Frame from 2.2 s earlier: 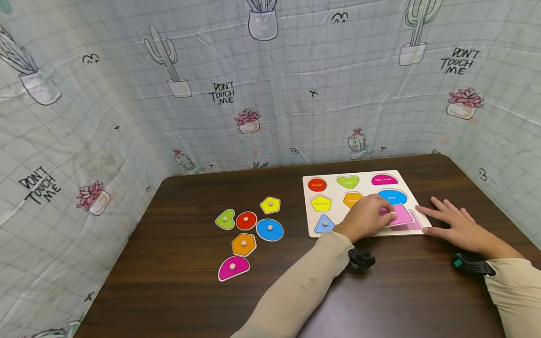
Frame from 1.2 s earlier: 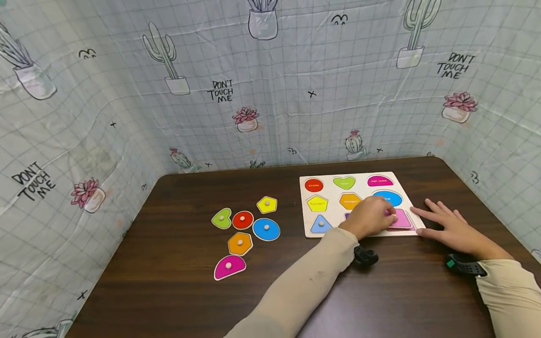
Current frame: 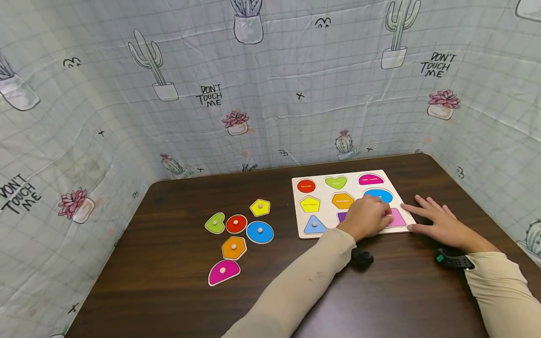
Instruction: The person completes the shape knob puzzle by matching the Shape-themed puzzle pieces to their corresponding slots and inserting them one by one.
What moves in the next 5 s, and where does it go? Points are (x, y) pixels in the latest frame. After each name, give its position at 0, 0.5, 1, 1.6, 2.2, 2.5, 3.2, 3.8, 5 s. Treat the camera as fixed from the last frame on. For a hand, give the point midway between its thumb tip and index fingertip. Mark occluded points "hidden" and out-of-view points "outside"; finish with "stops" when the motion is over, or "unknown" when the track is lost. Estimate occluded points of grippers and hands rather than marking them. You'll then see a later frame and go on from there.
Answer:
left hand: (391, 216) (390, 215) (389, 215) (392, 213) (386, 218) (376, 218) (342, 214) (314, 208) (265, 194)

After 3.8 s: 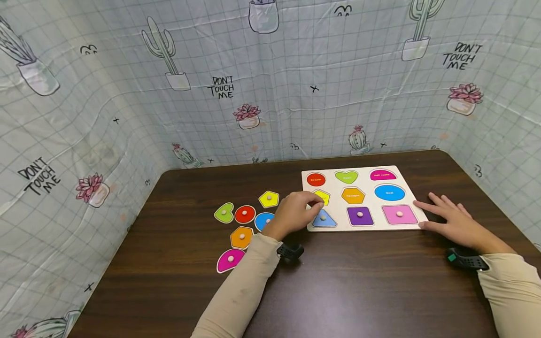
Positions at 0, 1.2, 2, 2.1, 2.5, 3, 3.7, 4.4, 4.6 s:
yellow pentagon puzzle piece: (269, 199) (269, 199) (270, 199) (270, 199) (270, 199) (270, 199) (273, 194) (285, 191) (288, 191)
left hand: (324, 203) (275, 187) (272, 194) (272, 195) (272, 195) (272, 196) (275, 193) (286, 189) (289, 189)

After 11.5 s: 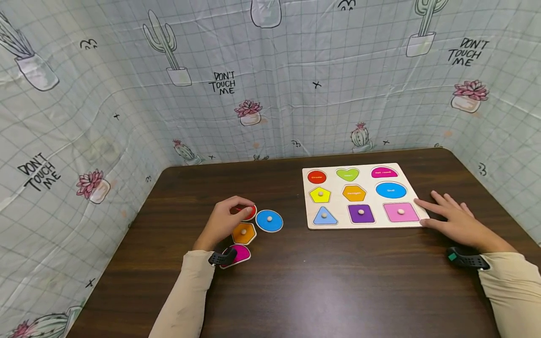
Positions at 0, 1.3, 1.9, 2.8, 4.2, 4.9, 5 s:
orange hexagon puzzle piece: (243, 234) (245, 233) (245, 232) (252, 223) (291, 193) (307, 190) (310, 191)
left hand: (256, 207) (247, 230) (248, 230) (256, 220) (293, 191) (310, 189) (313, 189)

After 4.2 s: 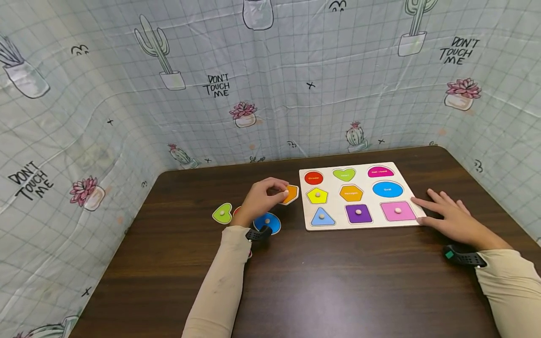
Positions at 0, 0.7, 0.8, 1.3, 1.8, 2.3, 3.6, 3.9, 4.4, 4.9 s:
orange hexagon puzzle piece: (287, 194) (304, 191) (307, 192) (316, 189) (324, 187) (332, 190) (347, 192) (350, 192) stops
left hand: (290, 192) (306, 189) (309, 190) (319, 187) (327, 184) (334, 188) (348, 187) (351, 187) stops

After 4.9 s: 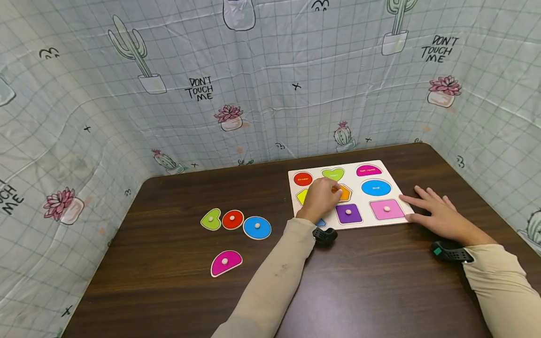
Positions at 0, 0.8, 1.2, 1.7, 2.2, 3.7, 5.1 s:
left hand: (341, 189) (343, 190) (340, 193) (336, 194) (337, 194) (319, 190) (263, 207)

